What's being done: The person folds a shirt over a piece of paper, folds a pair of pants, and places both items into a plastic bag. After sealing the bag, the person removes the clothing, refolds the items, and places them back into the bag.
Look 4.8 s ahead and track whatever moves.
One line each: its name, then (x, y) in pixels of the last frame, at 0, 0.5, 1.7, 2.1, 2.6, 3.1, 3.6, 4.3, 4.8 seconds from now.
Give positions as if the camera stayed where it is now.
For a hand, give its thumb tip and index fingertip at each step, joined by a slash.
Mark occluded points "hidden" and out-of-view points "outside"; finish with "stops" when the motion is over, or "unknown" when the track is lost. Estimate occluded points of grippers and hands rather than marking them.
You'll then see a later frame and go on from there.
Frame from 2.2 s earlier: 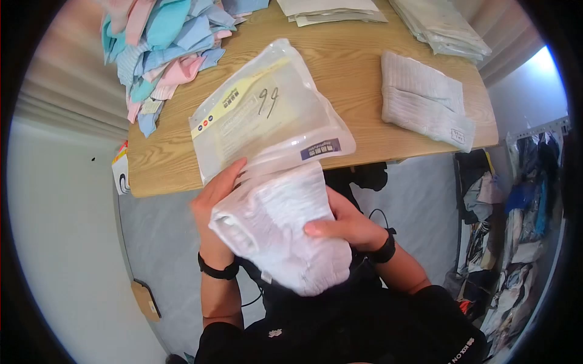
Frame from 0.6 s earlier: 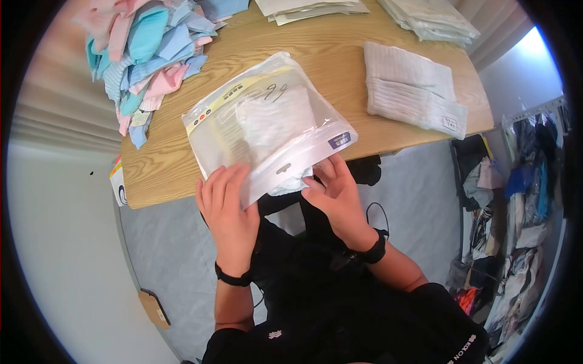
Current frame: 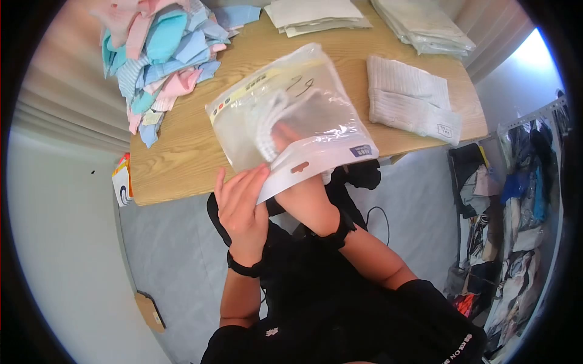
clear plastic bag marked 99: (291, 120) (270, 140) (282, 124) (285, 119) (283, 116) (288, 118) (287, 119) (292, 123) (294, 122)
light gray baby pants: (293, 127) (273, 148) (277, 130) (270, 118) (281, 116) (282, 123) (282, 120) (283, 123) (287, 123)
left hand: (256, 189)/(265, 169) (262, 215)/(258, 209) (294, 175)/(279, 150) (262, 146)/(245, 126) (268, 147)/(264, 121) (270, 146)/(263, 115) (259, 129)/(237, 108) (278, 160)/(275, 138) (279, 156)/(271, 130)
right hand: (267, 170)/(272, 134) (290, 172)/(289, 153) (305, 140)/(293, 135) (282, 158)/(282, 124) (278, 145)/(276, 126) (274, 149)/(269, 118) (285, 147)/(282, 118) (276, 133)/(275, 117) (278, 134)/(274, 112)

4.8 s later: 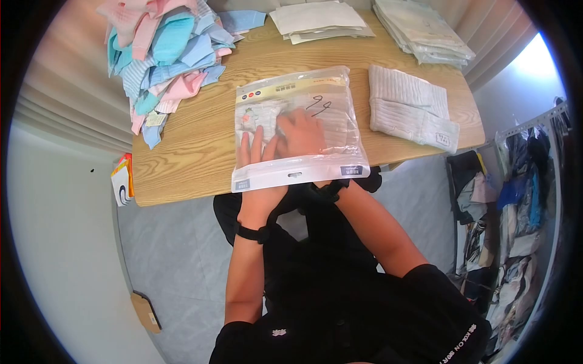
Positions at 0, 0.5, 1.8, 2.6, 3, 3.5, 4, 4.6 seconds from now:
left hand: (283, 162)/(276, 137) (272, 152)/(252, 131) (281, 148)/(264, 123) (279, 158)/(272, 133) (280, 152)/(271, 145) (278, 142)/(276, 109) (299, 163)/(289, 128) (303, 174)/(307, 145)
right hand: (282, 140)/(279, 119) (276, 143)/(278, 123) (282, 136)/(281, 112) (308, 153)/(315, 123) (301, 171)/(300, 143) (298, 166)/(299, 143) (306, 234)/(296, 228) (350, 190)/(343, 169)

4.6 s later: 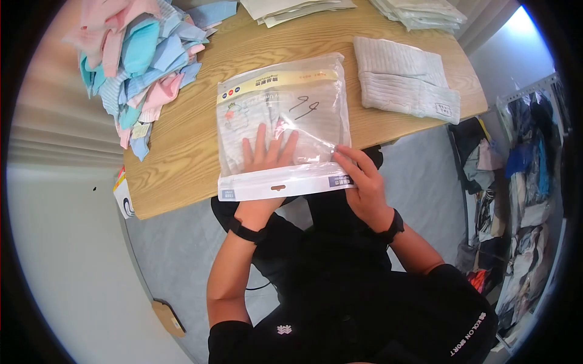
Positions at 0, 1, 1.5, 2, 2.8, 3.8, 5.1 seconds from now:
clear plastic bag marked 99: (284, 129) (280, 124) (278, 123) (279, 121) (277, 114) (274, 115) (228, 121)
light gray baby pants: (282, 126) (279, 119) (279, 118) (280, 115) (277, 113) (272, 109) (221, 115)
folded light gray baby shirt: (404, 78) (404, 78) (404, 78) (404, 78) (404, 78) (404, 78) (370, 112)
left hand: (295, 165)/(294, 133) (284, 162)/(293, 139) (283, 151)/(284, 128) (266, 118)/(259, 96) (273, 108)/(264, 90) (265, 142)/(245, 119) (356, 158)/(370, 124)
right hand: (347, 176)/(336, 155) (349, 172)/(339, 143) (351, 174)/(333, 149) (301, 207)/(291, 188) (279, 148)/(284, 112) (294, 148)/(294, 137) (420, 139)/(413, 114)

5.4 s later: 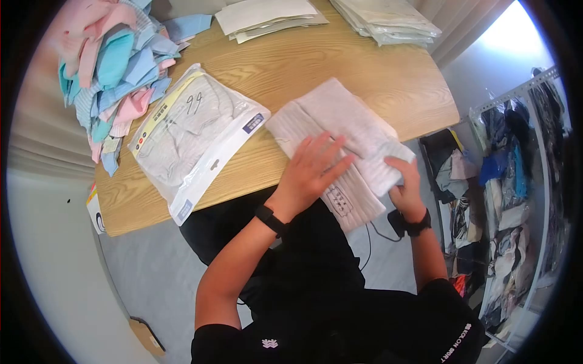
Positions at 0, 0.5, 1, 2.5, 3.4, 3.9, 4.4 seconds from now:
folded light gray baby shirt: (339, 147) (361, 123) (329, 176) (326, 205) (326, 214) (331, 225) (334, 222)
left hand: (329, 171)/(352, 156) (336, 172)/(338, 134) (299, 152)/(305, 146) (283, 221)/(302, 199) (294, 221)/(302, 201) (292, 229)/(310, 212) (293, 228)/(311, 210)
right hand: (388, 179)/(385, 162) (397, 157)/(430, 115) (364, 180)/(354, 156) (378, 241)/(363, 235) (365, 206)/(344, 206) (365, 212)/(345, 211) (369, 212)/(349, 213)

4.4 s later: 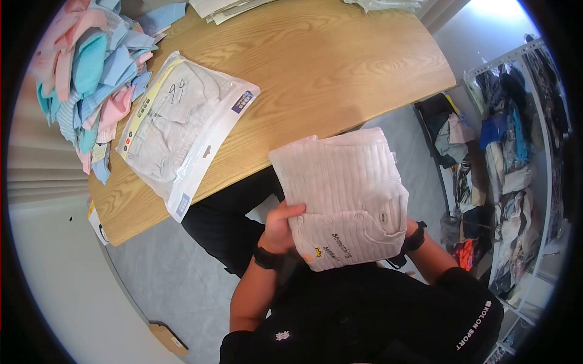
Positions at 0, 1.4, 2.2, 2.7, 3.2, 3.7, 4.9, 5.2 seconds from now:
clear plastic bag marked 99: (184, 131) (184, 131) (184, 131) (184, 131) (184, 131) (184, 131) (152, 123) (152, 124)
light gray baby pants: (175, 126) (175, 126) (175, 126) (175, 126) (175, 126) (175, 126) (175, 126) (148, 119)
folded light gray baby shirt: (341, 197) (301, 188) (250, 154) (234, 134) (238, 130) (233, 123) (230, 127) (227, 132)
left hand: (298, 208)/(315, 186) (253, 173)/(259, 163) (216, 213)/(197, 180) (197, 185)/(194, 166) (195, 176)/(190, 163) (166, 178)/(141, 173) (167, 185)/(160, 177) (169, 201)/(143, 189)
right hand: (375, 182)/(354, 185) (330, 200)/(324, 184) (277, 156)/(274, 144) (257, 130)/(258, 106) (263, 151)/(255, 128) (259, 146)/(251, 123) (248, 153)/(245, 127) (247, 157)/(243, 131)

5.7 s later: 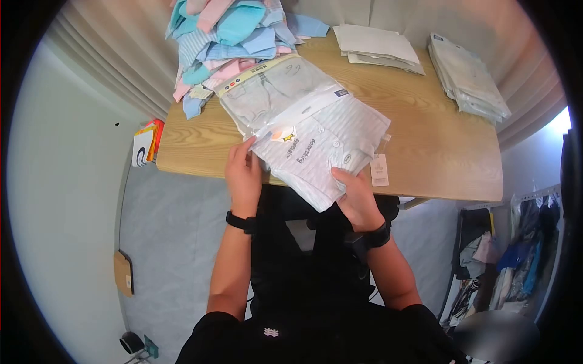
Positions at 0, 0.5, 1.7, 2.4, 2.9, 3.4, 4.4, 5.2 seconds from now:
clear plastic bag marked 99: (281, 98) (274, 104) (279, 103) (274, 106) (276, 110) (275, 116) (268, 124) (271, 120)
light gray baby pants: (271, 93) (267, 98) (271, 98) (266, 101) (268, 102) (266, 109) (258, 115) (261, 112)
folded light gray baby shirt: (323, 146) (323, 149) (322, 152) (317, 155) (315, 155) stops
left hand: (254, 155)/(254, 139) (253, 152)/(248, 154) (248, 163)/(253, 149) (243, 157)/(245, 152) (247, 170)/(255, 155) (246, 183)/(254, 170) (253, 188)/(235, 173) (252, 175)/(243, 164)
right hand: (334, 169)/(334, 151) (333, 173)/(335, 155) (325, 178)/(330, 161) (323, 182)/(328, 163) (316, 183)/(319, 166) stops

